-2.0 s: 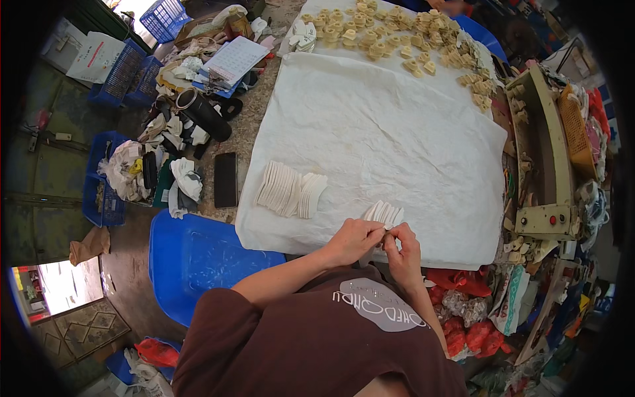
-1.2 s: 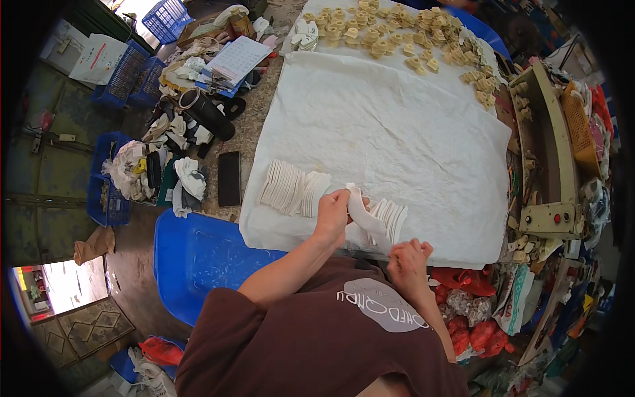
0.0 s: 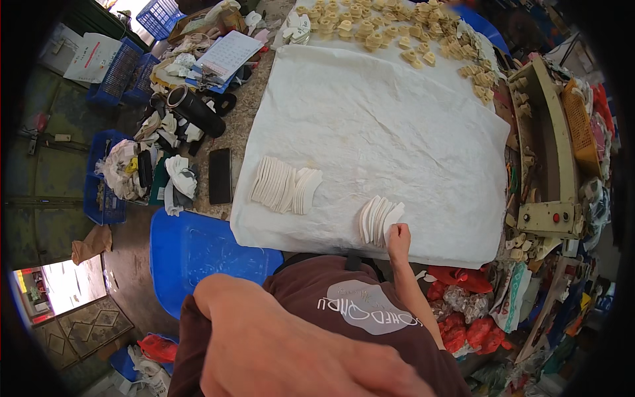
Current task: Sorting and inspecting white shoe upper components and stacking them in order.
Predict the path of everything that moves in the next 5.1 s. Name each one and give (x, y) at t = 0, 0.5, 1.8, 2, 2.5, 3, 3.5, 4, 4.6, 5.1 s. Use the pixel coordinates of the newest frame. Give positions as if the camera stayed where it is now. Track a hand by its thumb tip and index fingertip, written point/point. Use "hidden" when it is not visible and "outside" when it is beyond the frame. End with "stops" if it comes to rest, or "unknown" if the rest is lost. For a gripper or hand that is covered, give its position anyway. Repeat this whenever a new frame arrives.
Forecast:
white curved shoe upper piece: (312, 189) (311, 180) (320, 199) (318, 193) (336, 196) (419, 228) (420, 221) (431, 237) (415, 245) (415, 250)
left hand: outside (309, 204)/(309, 187) (312, 212)/(313, 204) (313, 208)/(317, 199) (344, 191)/(356, 206) (404, 233)/(401, 239) (417, 221)/(425, 225) (417, 250)/(431, 229) (400, 258)/(412, 235) (410, 258)/(415, 246)
right hand: (393, 225)/(393, 224) (394, 231)/(397, 231) (362, 94)/(362, 86) (357, 122)/(361, 122) (420, 266)/(426, 254) (406, 234)/(404, 228) (416, 292)/(418, 288) (430, 243)/(425, 240) (415, 251)/(412, 255) (414, 256)/(410, 257)

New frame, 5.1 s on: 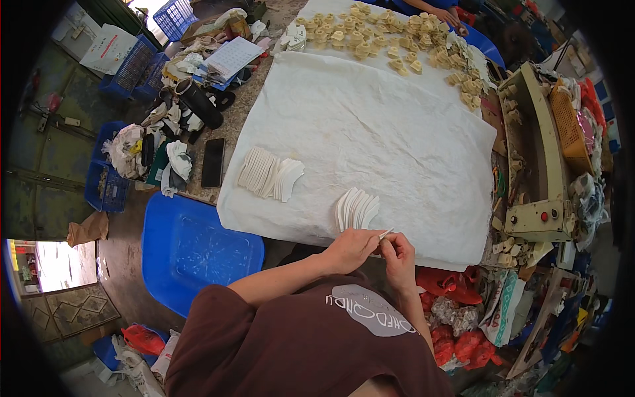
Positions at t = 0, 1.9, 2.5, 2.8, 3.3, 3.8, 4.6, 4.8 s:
white curved shoe upper piece: (384, 234) (369, 222) (348, 238) (346, 227) (371, 216) (360, 226) (348, 234) (342, 212)
left hand: (378, 241)/(386, 232) (360, 232)/(370, 216) (357, 219)/(362, 232) (351, 208)/(356, 221) (361, 228)/(370, 213) (358, 219)/(362, 221) (350, 212)/(345, 221) (333, 195)/(339, 208)
right hand: (383, 240)/(380, 242) (368, 227)/(363, 233) (362, 231)/(362, 232) (363, 234)/(362, 234) (369, 223)/(366, 226) (365, 233)/(364, 231) (356, 237)/(358, 235) (357, 242)/(357, 242)

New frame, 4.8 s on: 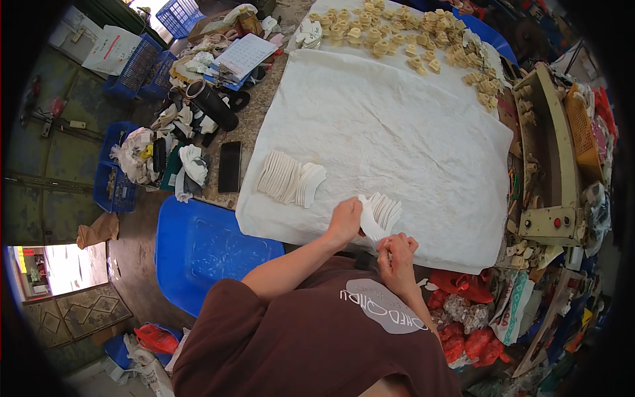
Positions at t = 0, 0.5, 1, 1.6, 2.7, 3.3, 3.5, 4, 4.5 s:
white curved shoe upper piece: (370, 222) (373, 220) (398, 226) (395, 227) hidden hidden hidden hidden hidden
white curved shoe upper piece: (315, 184) (315, 184) (320, 174) (342, 195) (390, 232) (392, 233) (392, 234) (392, 233) (368, 243)
left hand: (359, 202)/(364, 215) (365, 197)/(362, 208) (323, 193)/(323, 180) (334, 199)/(337, 194) (377, 234)/(393, 212) (371, 239)/(392, 220) (372, 240)/(393, 220) (376, 240)/(391, 223) (374, 226)/(382, 229)
right hand: (383, 251)/(384, 251) (410, 268)/(412, 269) (398, 234)/(398, 234) (412, 237)/(415, 234) (389, 231)/(386, 232) (388, 236)/(386, 242) (390, 236)/(387, 243) (388, 235)/(386, 241) (381, 238)/(377, 236)

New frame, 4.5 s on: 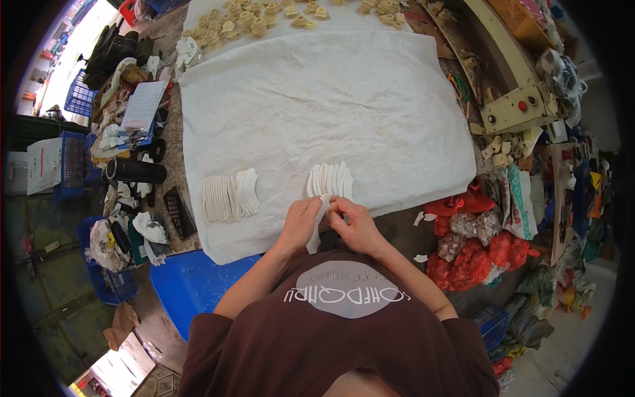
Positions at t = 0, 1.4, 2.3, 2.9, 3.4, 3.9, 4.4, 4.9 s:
white curved shoe upper piece: (316, 226) (333, 207) (330, 211) (320, 232) (317, 212) (299, 193) (358, 188) (350, 188)
white curved shoe upper piece: (249, 190) (249, 190) (249, 190) (249, 190) (249, 190) (249, 190) (249, 190) (243, 178)
left hand: (321, 204)/(332, 201) (331, 218)/(333, 196) (328, 210)/(331, 212) (325, 207)/(331, 221) (312, 195)/(325, 201) (282, 169)/(296, 170) (278, 189)/(269, 173) (252, 197)/(247, 183)
right hand: (330, 213)/(327, 213) (336, 209)/(336, 212) (335, 214)/(338, 214) (331, 224)/(336, 224) (331, 225)/(330, 222) (392, 260)/(391, 250) (362, 195)/(361, 195) (361, 196)/(365, 188)

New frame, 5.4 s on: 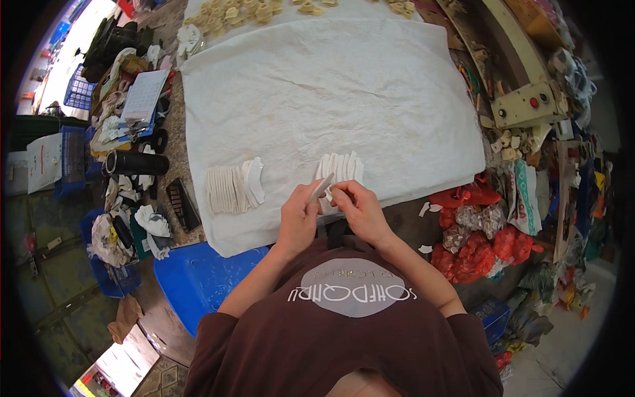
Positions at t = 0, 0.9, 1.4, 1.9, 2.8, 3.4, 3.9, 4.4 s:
white curved shoe upper piece: (320, 190) (349, 195) (345, 201) (343, 191) (336, 218) (306, 187) (349, 200) (362, 180)
left hand: (314, 204)/(322, 181) (331, 208)/(348, 185) (341, 210)/(351, 185) (335, 199)/(345, 185) (333, 197)/(341, 203) (281, 167)/(290, 179) (334, 174)/(342, 181) (292, 182)/(288, 180)
right hand: (335, 192)/(333, 192) (348, 197)/(348, 205) (349, 199)/(348, 205) (348, 195)/(344, 196) (344, 208)/(347, 209) (358, 226)/(358, 224) (364, 212)/(364, 209) (371, 192)/(373, 189)

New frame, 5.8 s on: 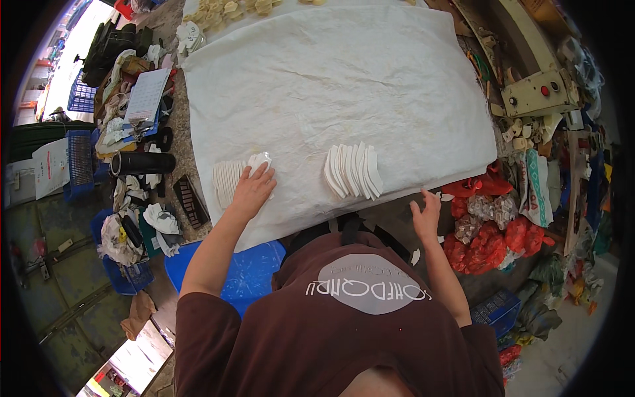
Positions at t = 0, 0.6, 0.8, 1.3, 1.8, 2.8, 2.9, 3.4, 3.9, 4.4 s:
white curved shoe upper piece: (261, 162) (317, 173) (346, 179) (356, 188) (355, 188) (360, 188) (360, 188) (345, 212) (325, 180) (343, 182)
left hand: (267, 189)/(271, 183) (311, 183)/(318, 175) (337, 192)/(345, 170) (343, 201)/(353, 175) (349, 195)/(353, 184) (351, 197)/(358, 180) (352, 198)/(359, 181) (335, 187)/(339, 197) (304, 161)/(314, 165) (323, 164)/(332, 169)
right hand: (414, 204)/(423, 190) (368, 186)/(366, 182) (352, 185)/(347, 185) (354, 189)/(355, 195) (355, 195)/(354, 197) (356, 192)/(357, 196) (356, 191)/(357, 196) (352, 206)/(354, 204) (414, 241)/(414, 235) (384, 216)/(381, 201)

